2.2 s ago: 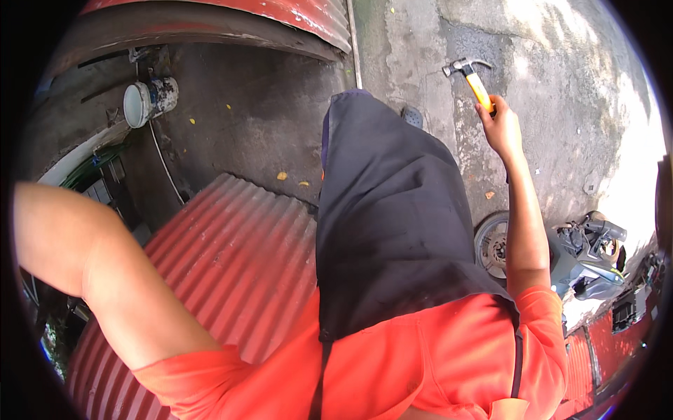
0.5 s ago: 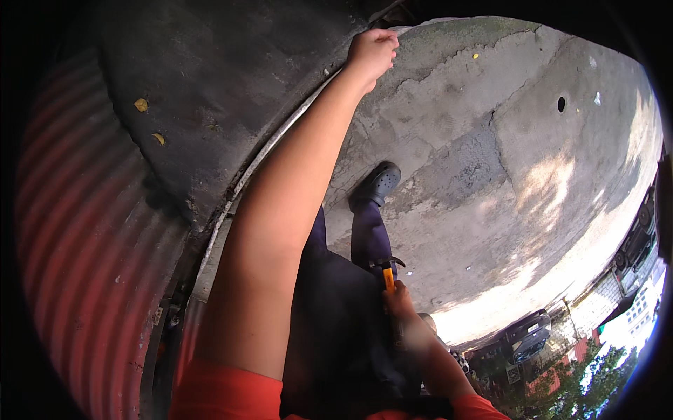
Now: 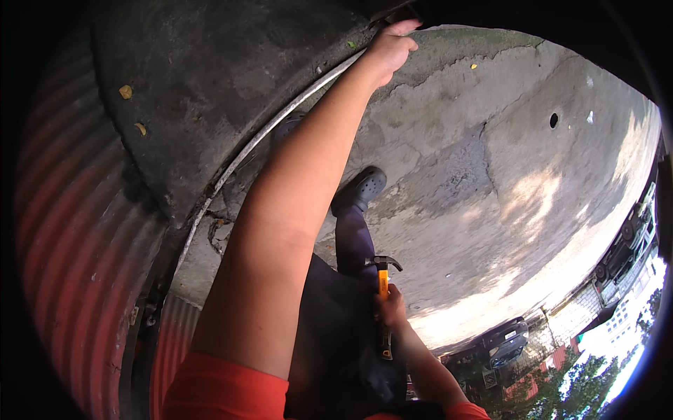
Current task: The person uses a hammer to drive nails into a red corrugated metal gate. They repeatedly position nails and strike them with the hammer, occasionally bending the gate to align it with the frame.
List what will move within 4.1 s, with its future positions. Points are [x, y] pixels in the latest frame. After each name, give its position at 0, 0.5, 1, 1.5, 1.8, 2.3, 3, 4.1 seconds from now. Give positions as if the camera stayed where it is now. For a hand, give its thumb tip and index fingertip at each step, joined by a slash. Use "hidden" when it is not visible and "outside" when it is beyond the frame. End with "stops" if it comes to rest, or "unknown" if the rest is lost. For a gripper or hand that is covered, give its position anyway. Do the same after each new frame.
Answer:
claw hammer with yellow and black handle: [384, 293] [378, 291] [379, 290] [372, 292] [373, 292] [378, 290] [368, 293] [365, 268]
left hand: [418, 43]/[418, 22] [416, 21]/[418, 18] [311, 170]/[302, 175] [328, 174]/[329, 179] [361, 196]/[364, 188] [333, 222]/[330, 216] [314, 155]/[310, 146] [314, 113]/[306, 99]
right hand: [375, 296]/[381, 290] [371, 294]/[376, 286] [370, 291]/[375, 285] [364, 291]/[366, 289] [365, 290]/[367, 290] [369, 289]/[372, 290] [359, 292]/[365, 293] [355, 265]/[359, 266]

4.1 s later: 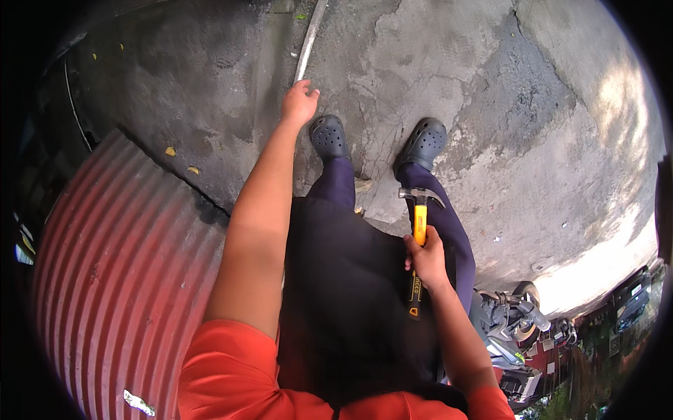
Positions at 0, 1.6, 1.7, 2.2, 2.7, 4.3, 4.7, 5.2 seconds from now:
claw hammer with yellow and black handle: [420, 237] [494, 261] [525, 244] [642, 186] hidden hidden hidden hidden
left hand: [318, 91]/[308, 83] [517, 165]/[518, 159] [537, 152]/[537, 155] unknown
right hand: [405, 236]/[413, 236] [483, 259]/[485, 260] [516, 246]/[519, 246] [637, 187]/[636, 188] unknown

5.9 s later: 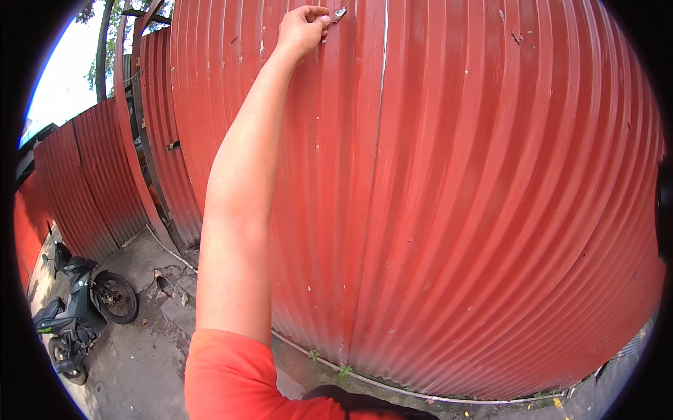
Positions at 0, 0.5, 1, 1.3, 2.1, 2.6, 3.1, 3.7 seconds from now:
claw hammer with yellow and black handle: hidden hidden hidden hidden [324, 316] [148, 327] [112, 307] [97, 273]
small rusty bent nail: hidden hidden [336, 12] [301, 15] [200, 265] [135, 338] [104, 315] [81, 275]
left hand: [328, 18]/[326, 13] [332, 27]/[333, 11] [329, 4]/[336, 9] [291, 19]/[302, 14] [175, 262]/[192, 256] [124, 332]/[132, 335] [99, 313]/[103, 318] [77, 277]/[80, 276]
right hand: [402, 368]/[406, 366] [400, 365]/[405, 363] [396, 368]/[401, 368] [396, 370]/[400, 370] [296, 338]/[296, 326] [139, 339]/[139, 338] [107, 315]/[106, 314] [93, 279]/[93, 279]

